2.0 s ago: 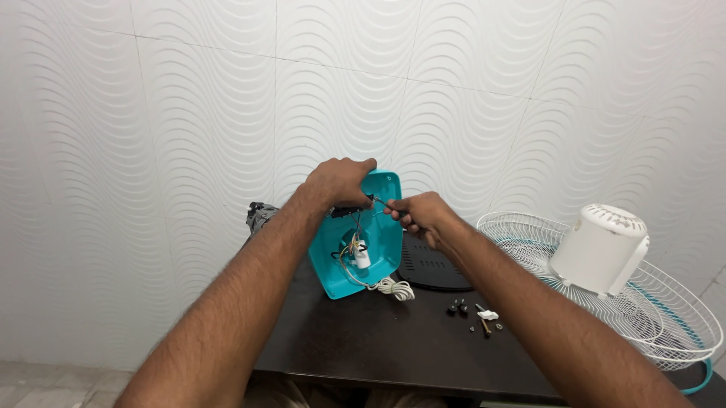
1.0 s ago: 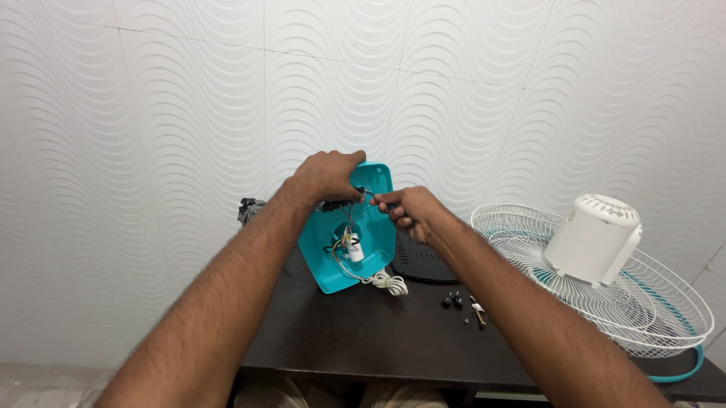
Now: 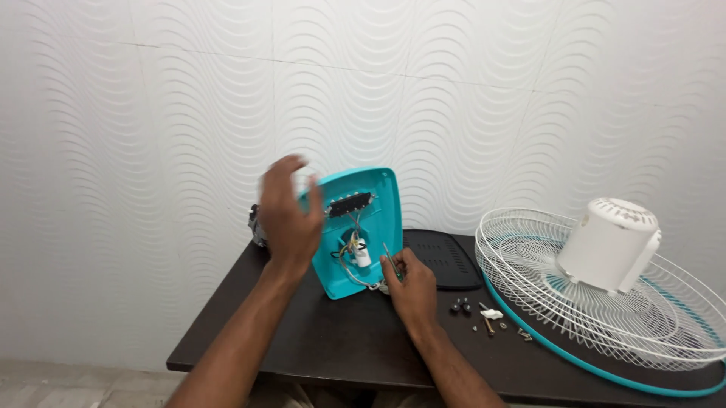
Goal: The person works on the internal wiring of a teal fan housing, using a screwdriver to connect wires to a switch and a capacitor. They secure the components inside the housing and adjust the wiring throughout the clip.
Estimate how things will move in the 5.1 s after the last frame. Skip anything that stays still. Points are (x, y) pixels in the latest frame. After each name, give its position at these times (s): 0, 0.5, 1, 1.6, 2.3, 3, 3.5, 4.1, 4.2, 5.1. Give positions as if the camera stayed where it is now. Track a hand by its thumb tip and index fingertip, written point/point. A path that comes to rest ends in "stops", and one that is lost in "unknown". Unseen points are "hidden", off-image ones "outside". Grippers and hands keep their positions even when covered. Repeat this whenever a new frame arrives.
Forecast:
green-handled screwdriver: (391, 260) (379, 270) (374, 258) (390, 254) (381, 264) (376, 264) (391, 254) (381, 279) (377, 277) (393, 252)
white cylindrical capacitor: (362, 255) (362, 255) (363, 252) (373, 246) (372, 246) (365, 250) (373, 251) (363, 250) (362, 248) (374, 238)
left hand: (317, 181)/(304, 164) (311, 250)/(285, 231) (342, 265)/(298, 235) (342, 270)/(333, 266) (348, 285)/(353, 254) (357, 277)/(349, 255) (346, 282)/(351, 258) (344, 283)/(344, 250) (343, 280)/(345, 250) (360, 255)/(365, 198)
right hand: (382, 259)/(392, 269) (364, 269)/(377, 257) (363, 262)/(374, 250) (374, 249)/(389, 240) (365, 258)/(379, 249) (360, 258)/(371, 254) (378, 253)/(376, 254) (375, 253)/(364, 260) (374, 253)/(364, 259) (369, 245)/(377, 238)

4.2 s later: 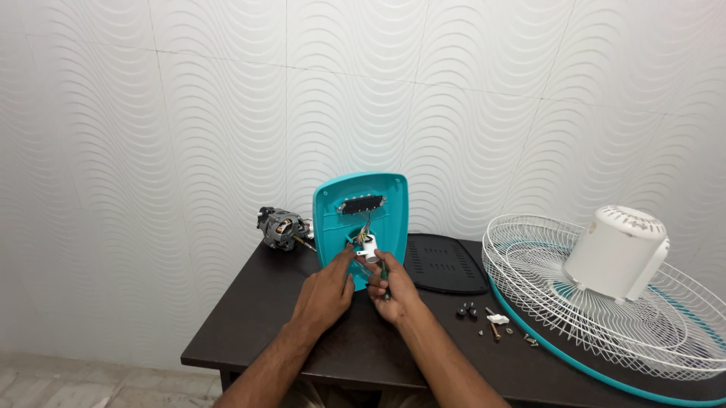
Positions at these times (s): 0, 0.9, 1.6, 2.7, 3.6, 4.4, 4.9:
green-handled screwdriver: (383, 275) (399, 250) (385, 249) hidden (374, 263) (383, 246) (383, 242)
white cylindrical capacitor: (369, 246) (377, 236) (365, 239) (384, 236) (372, 235) (375, 231) (374, 229)
left hand: (349, 277)/(352, 247) (366, 253)/(372, 196) (347, 220)/(382, 177) (361, 237)/(372, 188) (360, 234)/(385, 168) (366, 229)/(385, 164) (371, 233)/(382, 158)
right hand: (380, 252)/(370, 257) (375, 243)/(383, 236) (353, 251)/(372, 246) (399, 237)/(393, 239) (373, 241)/(363, 247) (367, 238)/(367, 240) (368, 237)/(369, 233)

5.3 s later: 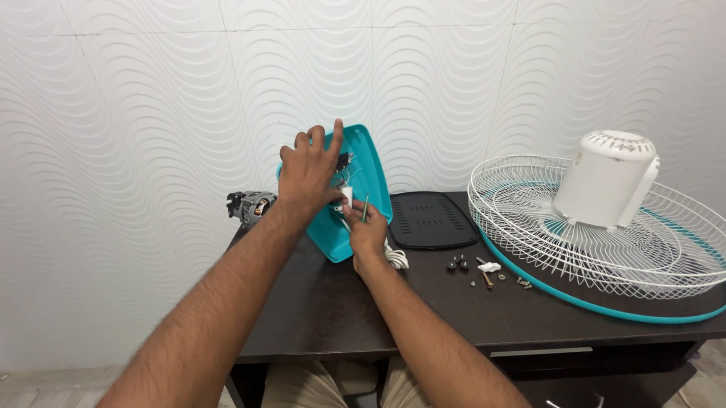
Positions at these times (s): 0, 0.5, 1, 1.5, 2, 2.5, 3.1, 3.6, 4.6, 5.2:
green-handled screwdriver: (365, 211) (367, 210) (363, 210) (368, 210) (433, 242) (471, 276) (420, 236) (357, 210) (351, 209) (350, 211)
right hand: (344, 208)/(349, 203) (345, 205)/(348, 204) (341, 206)/(345, 205) (346, 206)/(355, 207) (410, 241)/(417, 235) (465, 289)/(474, 278) (399, 242)/(406, 240) (340, 218)/(342, 214) (336, 214)/(341, 209) (337, 214)/(338, 208)

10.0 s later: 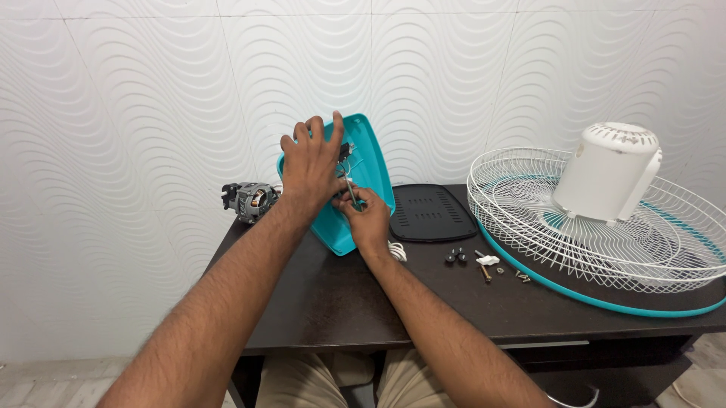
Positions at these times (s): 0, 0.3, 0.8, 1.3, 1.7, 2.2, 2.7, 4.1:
green-handled screwdriver: (355, 198) (350, 204) (354, 200) (362, 202) (380, 198) (369, 215) (353, 211) (351, 209)
right hand: (338, 200)/(341, 199) (340, 205)/(344, 197) (340, 201)/(344, 204) (336, 200)/(346, 210) (360, 194)/(364, 205) (364, 219)/(368, 200) (354, 219)/(352, 208) (354, 218)/(352, 207)

